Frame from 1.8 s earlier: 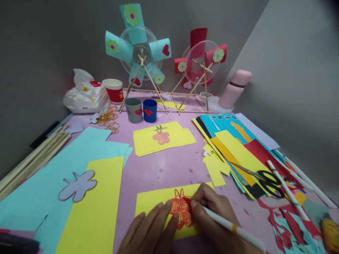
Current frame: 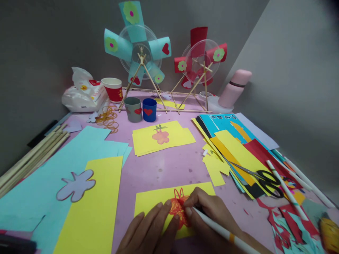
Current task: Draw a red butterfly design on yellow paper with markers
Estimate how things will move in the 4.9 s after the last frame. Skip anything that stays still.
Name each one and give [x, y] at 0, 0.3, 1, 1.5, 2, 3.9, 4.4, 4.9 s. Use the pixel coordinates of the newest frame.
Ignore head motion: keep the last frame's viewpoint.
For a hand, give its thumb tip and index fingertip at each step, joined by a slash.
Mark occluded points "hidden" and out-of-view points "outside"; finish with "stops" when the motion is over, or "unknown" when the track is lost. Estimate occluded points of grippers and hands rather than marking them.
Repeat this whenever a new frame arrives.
yellow card with red butterfly: hidden hidden [178, 210] [175, 206] [167, 212] [197, 199] [179, 162] [175, 153]
red-tipped white marker with orange band: [222, 230] [230, 227] [249, 179] [259, 182] stops
right hand: [187, 210]/[190, 214] [191, 204]/[194, 210] [250, 175]/[232, 167] [229, 190]/[213, 176] [211, 184]/[204, 161] unknown

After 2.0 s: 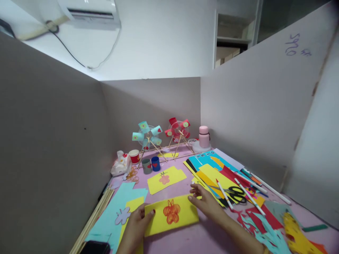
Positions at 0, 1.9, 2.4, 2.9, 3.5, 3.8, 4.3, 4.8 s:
yellow card with red butterfly: [171, 214] [168, 186] [169, 183] [169, 181] [170, 189] [172, 188] [171, 190] [171, 190]
right hand: [190, 196]/[189, 186] [174, 168]/[169, 175] [173, 171]/[173, 176] [178, 169]/[179, 175] [188, 178]/[183, 177] [185, 179]/[184, 179] [192, 186]/[184, 185] [191, 188]/[183, 187]

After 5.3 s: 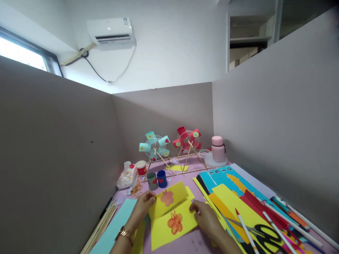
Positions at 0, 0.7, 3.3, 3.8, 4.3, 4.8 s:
yellow card with red butterfly: [175, 224] [181, 242] [183, 239] [184, 242] [186, 244] [185, 245]
stack of yellow cards with pink and green butterflies: [167, 198] [174, 208] [173, 211] [170, 209] stops
left hand: [158, 196]/[158, 194] [164, 210]/[164, 208] [167, 211]/[167, 209] [163, 202]/[164, 201] [161, 200]/[162, 199] [161, 205]/[163, 203]
right hand: [201, 217]/[191, 212] [208, 228]/[195, 217] [199, 218]/[194, 203] [199, 219]/[195, 202] [199, 219]/[193, 203] [192, 212]/[194, 216]

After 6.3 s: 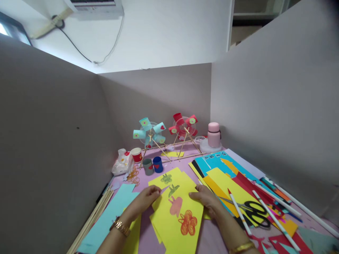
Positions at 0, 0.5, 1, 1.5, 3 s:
yellow card with red butterfly: [187, 224] [186, 222] [183, 217] [182, 214] [174, 205]
stack of yellow cards with pink and green butterflies: [171, 198] [172, 194] [170, 195] [169, 193] [166, 222]
left hand: [163, 192]/[163, 190] [161, 182]/[161, 179] [157, 188]/[158, 186] [154, 188]/[154, 184] [163, 201]/[163, 196]
right hand: [189, 196]/[185, 192] [187, 194]/[185, 189] [186, 189]/[187, 187] [187, 185]/[187, 185] [190, 197]/[190, 171]

